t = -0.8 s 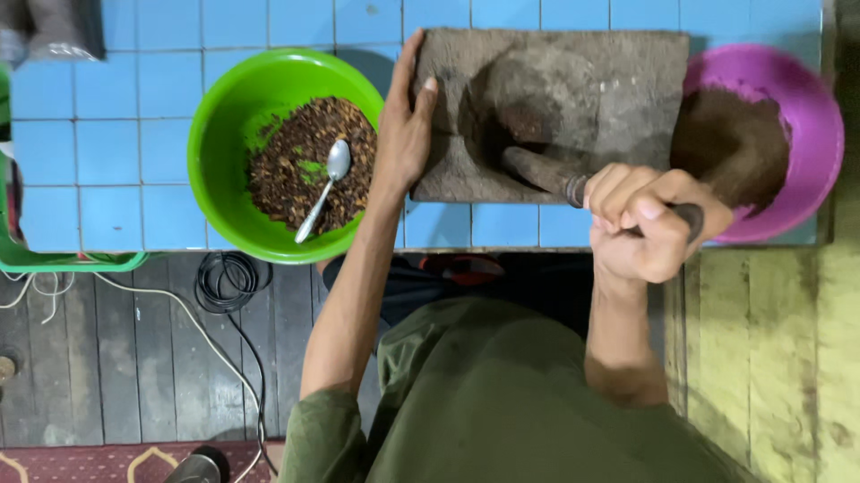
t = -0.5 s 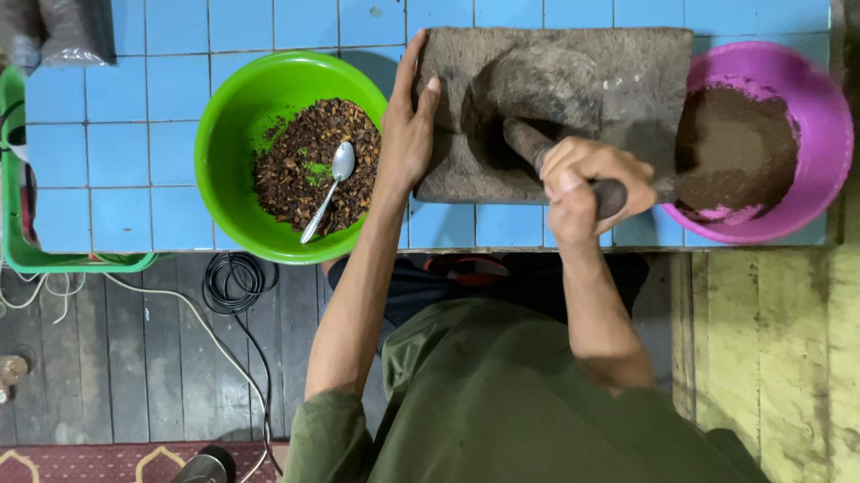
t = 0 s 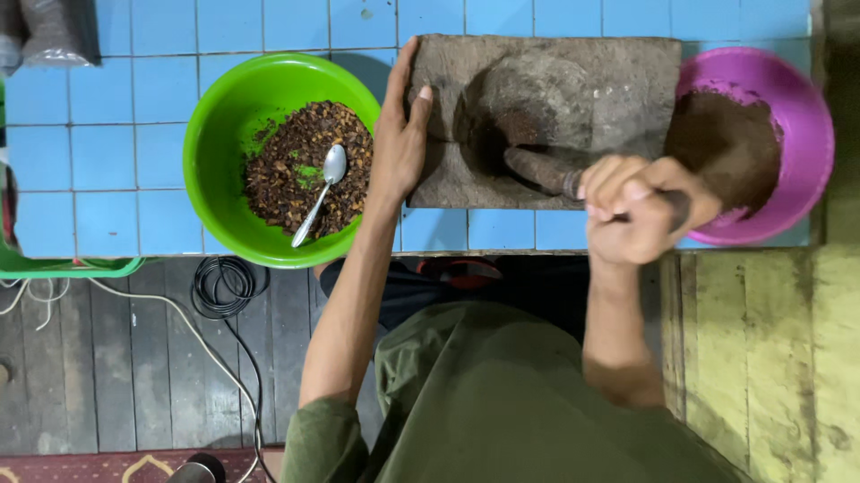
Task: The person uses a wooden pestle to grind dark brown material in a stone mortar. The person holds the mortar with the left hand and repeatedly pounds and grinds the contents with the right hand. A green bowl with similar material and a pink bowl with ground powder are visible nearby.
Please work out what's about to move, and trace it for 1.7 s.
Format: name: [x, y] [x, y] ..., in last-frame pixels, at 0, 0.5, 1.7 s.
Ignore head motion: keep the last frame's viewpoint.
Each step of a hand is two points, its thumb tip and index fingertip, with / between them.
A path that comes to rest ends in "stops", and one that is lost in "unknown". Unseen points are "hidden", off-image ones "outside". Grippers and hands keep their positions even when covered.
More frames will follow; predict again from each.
right hand: [626, 185]/[625, 198] [631, 204]/[630, 226] [647, 172]/[627, 190]

